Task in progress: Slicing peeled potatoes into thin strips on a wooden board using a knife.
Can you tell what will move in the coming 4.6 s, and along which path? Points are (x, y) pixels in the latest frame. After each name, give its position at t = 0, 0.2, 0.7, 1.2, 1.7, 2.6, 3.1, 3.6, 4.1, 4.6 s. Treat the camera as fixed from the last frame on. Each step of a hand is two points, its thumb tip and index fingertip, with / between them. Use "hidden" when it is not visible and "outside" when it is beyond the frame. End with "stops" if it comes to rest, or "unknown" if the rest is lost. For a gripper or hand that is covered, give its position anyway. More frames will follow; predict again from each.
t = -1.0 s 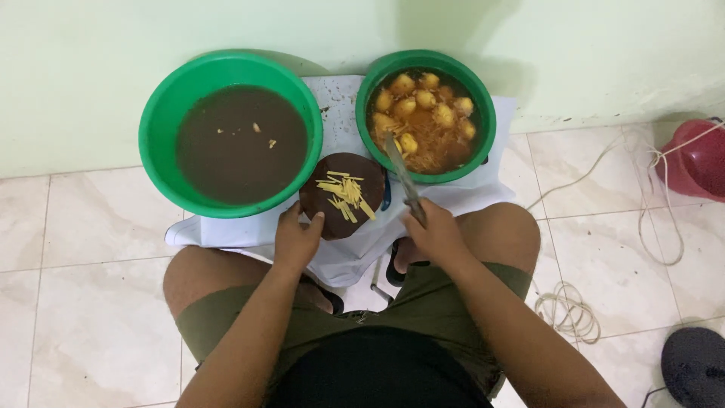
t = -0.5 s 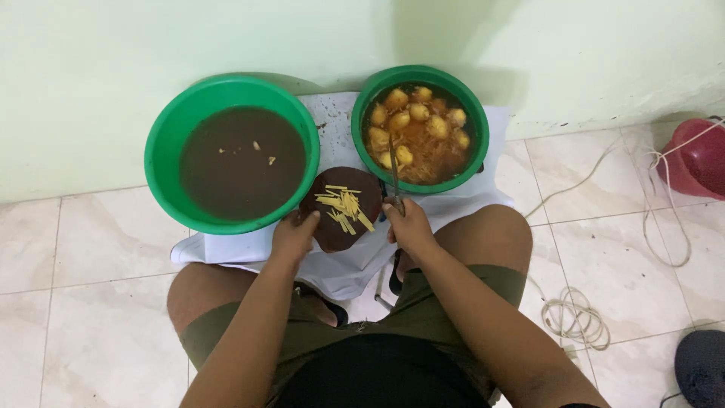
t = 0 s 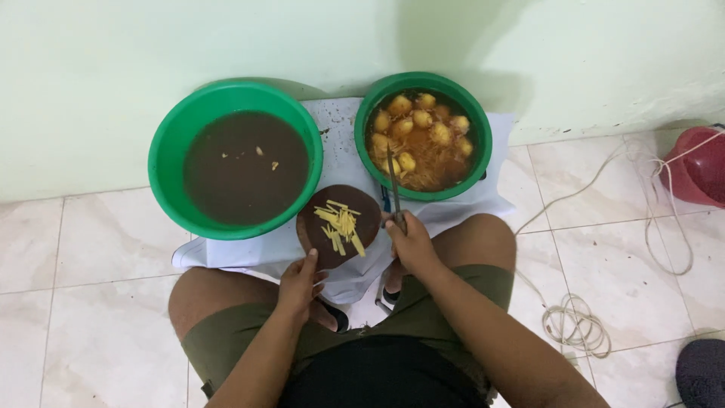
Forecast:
round dark wooden cutting board: (338, 226) (339, 231) (362, 237) (397, 169) (399, 173) (396, 177) (369, 184) (332, 234) (344, 210) (344, 210)
kitchen knife with wooden handle: (395, 193) (399, 199) (449, 194) (444, 214) (467, 164) (468, 172) (469, 171) (380, 228) (348, 204) (348, 204)
pile of thin potato strips: (340, 226) (343, 229) (365, 235) (405, 167) (417, 140) (432, 140) hidden hidden hidden hidden
left hand: (317, 248)/(312, 261) (321, 251)/(323, 255) (342, 263)/(339, 248) (396, 188)/(384, 184) (400, 189)/(385, 185) (396, 192)/(379, 188) (371, 203)/(354, 198) (325, 258)/(320, 250) (289, 295)/(266, 271) (219, 312)/(203, 264)
right hand: (390, 222)/(387, 229) (395, 230)/(387, 226) (462, 229)/(444, 228) (471, 254)/(456, 223) (485, 192)/(478, 180) (473, 192)/(466, 176) (478, 199)/(478, 179) (403, 256)/(398, 251) (371, 242)/(370, 226) (547, 173)/(557, 105)

